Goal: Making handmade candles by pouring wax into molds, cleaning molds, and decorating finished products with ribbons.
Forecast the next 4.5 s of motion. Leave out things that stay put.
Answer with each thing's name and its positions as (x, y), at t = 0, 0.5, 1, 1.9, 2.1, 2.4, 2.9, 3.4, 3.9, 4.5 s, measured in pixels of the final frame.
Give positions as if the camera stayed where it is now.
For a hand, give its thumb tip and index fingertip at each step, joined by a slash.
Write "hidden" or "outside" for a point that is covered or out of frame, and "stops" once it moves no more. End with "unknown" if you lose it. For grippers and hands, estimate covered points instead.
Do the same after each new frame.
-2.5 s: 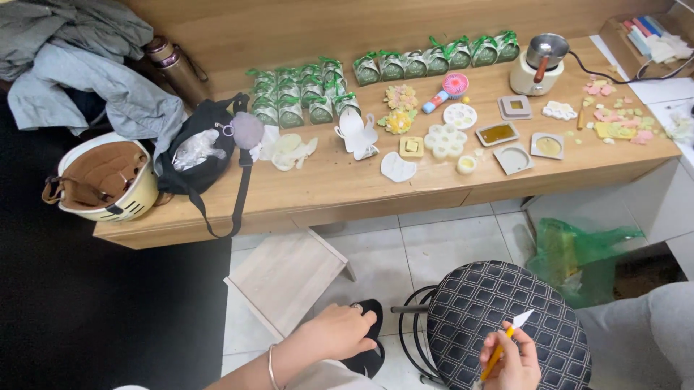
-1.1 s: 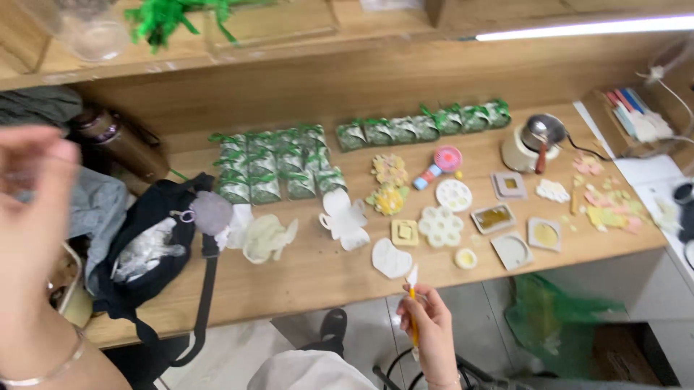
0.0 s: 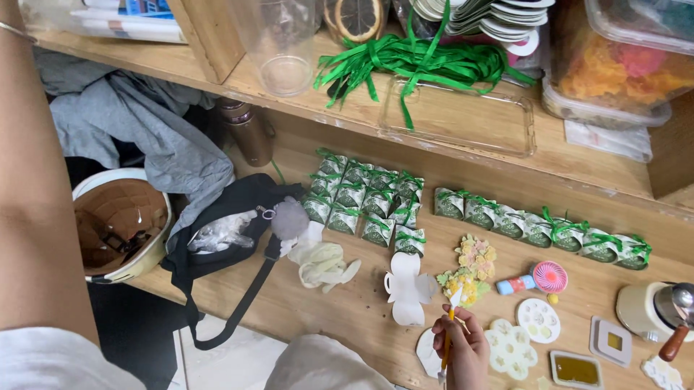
yellow-handled spatula with white tip: (449, 330) (449, 327) (449, 332) (448, 328) (457, 332) (450, 333) (441, 342) outside outside outside
phone in brown case with black cartoon figures: hidden hidden hidden (251, 312) (251, 302) (253, 290) (260, 266) stops
right hand: (448, 319)/(446, 307) (447, 313)/(442, 303) (446, 316)/(441, 305) (444, 316)/(439, 307) (454, 321)/(447, 310) (449, 325)/(444, 314) (439, 334)/(439, 329) (516, 377)/(511, 377) outside (538, 376)/(544, 381)

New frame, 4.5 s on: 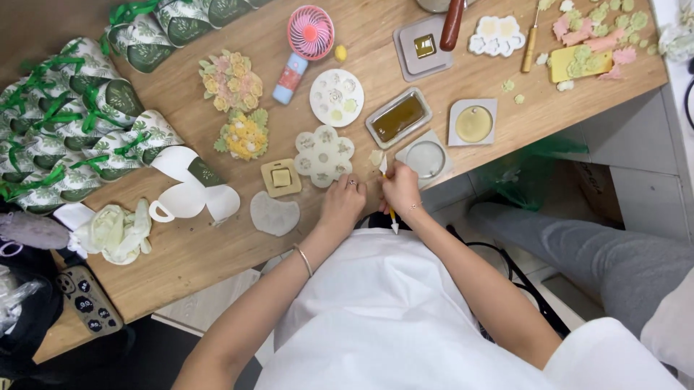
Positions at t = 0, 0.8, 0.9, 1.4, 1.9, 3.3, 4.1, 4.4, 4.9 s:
yellow-handled spatula with white tip: (389, 193) (386, 198) (388, 197) (401, 180) (442, 134) (488, 163) (496, 153) (492, 152) (489, 149)
pale yellow wax scrap: (375, 158) (381, 160) (381, 160) (385, 161) (421, 101) (472, 138) (468, 127) (469, 129) (475, 125)
left hand: (355, 202)/(358, 194) (364, 161)/(367, 155) (363, 161)/(367, 155) (334, 192)/(330, 172) (283, 233)/(281, 226) (295, 233)/(295, 225) stops
right hand: (380, 177)/(386, 179) (373, 178)/(380, 182) (372, 178)/(381, 181) (389, 176)/(393, 181) (427, 123)/(432, 130) (479, 146)/(477, 153) (477, 143)/(491, 143) (474, 142)/(488, 133) (472, 131)/(490, 133)

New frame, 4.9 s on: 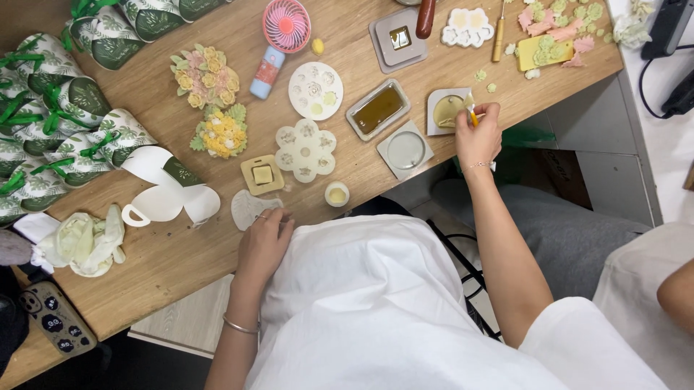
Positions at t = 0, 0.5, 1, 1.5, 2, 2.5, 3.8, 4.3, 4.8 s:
yellow-handled spatula with white tip: (478, 129) (465, 152) (469, 135) (487, 127) (440, 171) (371, 188) (382, 158) (411, 165) (369, 168)
empty grey mold with round cavity: (406, 151) (406, 151) (406, 151) (406, 151) (407, 160) (320, 184) (273, 204) (268, 204) (263, 205)
pale yellow wax scrap: (465, 104) (466, 114) (460, 111) (448, 116) stops
left hand: (291, 222)/(288, 216) (290, 220)/(286, 214) (289, 222)/(286, 215) (288, 222)/(284, 215) (287, 221)/(284, 213) (326, 184)/(321, 175) (279, 207)/(277, 201) (273, 208)/(271, 198) (271, 209)/(268, 199)
right hand: (461, 111)/(479, 112) (468, 122)/(454, 121) (464, 117)/(468, 127) (474, 116)/(480, 117) (424, 166)/(435, 162) (357, 188)/(363, 176) (382, 160)/(377, 155) (410, 167)/(404, 160) (369, 172)/(363, 166)

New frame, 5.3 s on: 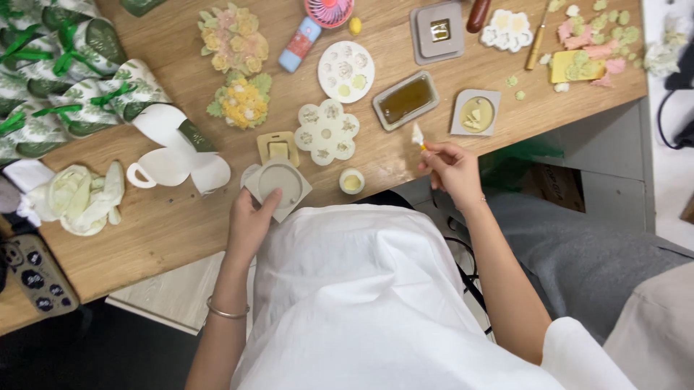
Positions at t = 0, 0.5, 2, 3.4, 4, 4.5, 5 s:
yellow-handled spatula with white tip: (428, 155) (469, 144) (446, 128) (404, 152) (398, 145) (385, 97) (383, 106)
right hand: (426, 155)/(423, 148) (463, 145)/(470, 145) (446, 125)/(446, 122) (404, 152)/(406, 149) (398, 145)/(398, 140) (395, 88)/(390, 94) (393, 92)/(389, 99)

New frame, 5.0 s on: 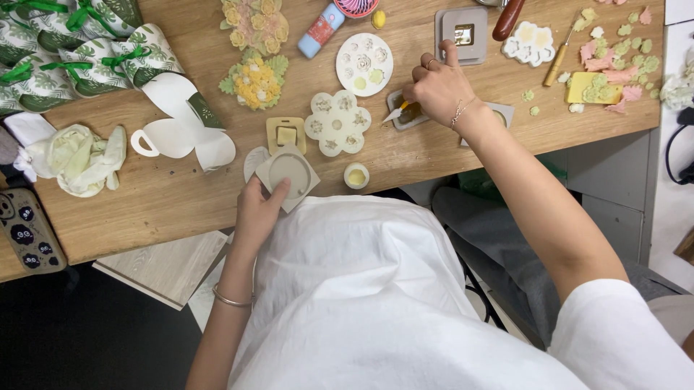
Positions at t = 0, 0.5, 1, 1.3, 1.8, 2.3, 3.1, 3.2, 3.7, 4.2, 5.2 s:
yellow-handled spatula with white tip: (408, 104) (415, 115) (407, 144) (408, 155) (394, 147) (392, 144) (494, 161) (495, 162) (497, 163) (443, 181) (383, 170)
empty grey mold with round cavity: (288, 177) (291, 176) (298, 174) (297, 175) (298, 177) (297, 177) (307, 170) (307, 170) (307, 171) (306, 172) (300, 175)
left hand: (287, 180)/(282, 171) (290, 180)/(284, 169) (297, 179)/(291, 168) (296, 179)/(292, 167) (297, 181)/(292, 167) (298, 182)/(290, 170) (306, 174)/(301, 165) (306, 174)/(301, 165) (305, 174)/(300, 162) (306, 176)/(298, 164) (300, 180)/(293, 169)
right hand: (420, 91)/(414, 98) (422, 105)/(419, 112) (411, 147)/(410, 138) (410, 157)/(409, 148) (397, 150)/(395, 144) (394, 146)/(389, 145) (491, 160)/(497, 162) (493, 162)/(498, 164) (497, 166)/(497, 168) (444, 181)/(445, 180) (379, 161)/(380, 165)

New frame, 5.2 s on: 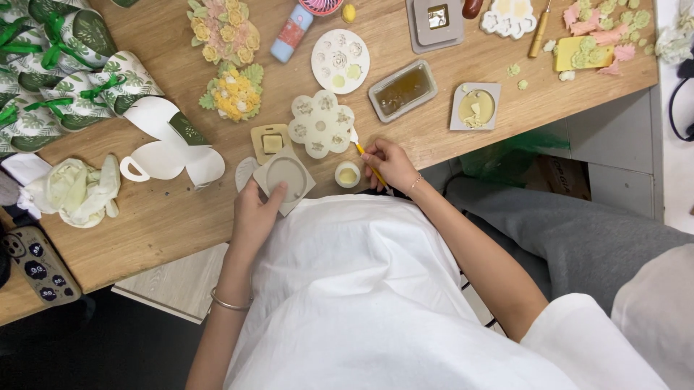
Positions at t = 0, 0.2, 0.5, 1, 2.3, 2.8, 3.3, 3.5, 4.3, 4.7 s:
yellow-handled spatula with white tip: (370, 164) (372, 157) (371, 149) (375, 145) (498, 125) (506, 140) (497, 81) (499, 87) (512, 131) (445, 144)
empty grey mold with round cavity: (284, 180) (283, 180) (283, 178) (287, 177) (294, 175) (297, 173) (292, 176) (286, 178) (292, 173) (272, 182)
right hand: (364, 155)/(366, 159) (370, 156)/(374, 160) (368, 150)/(370, 155) (373, 144)/(377, 150) (494, 128)/(501, 125) (504, 145)/(509, 141) (499, 85)/(498, 78) (507, 89)/(504, 87) (515, 136)/(518, 127) (450, 147)/(449, 139)

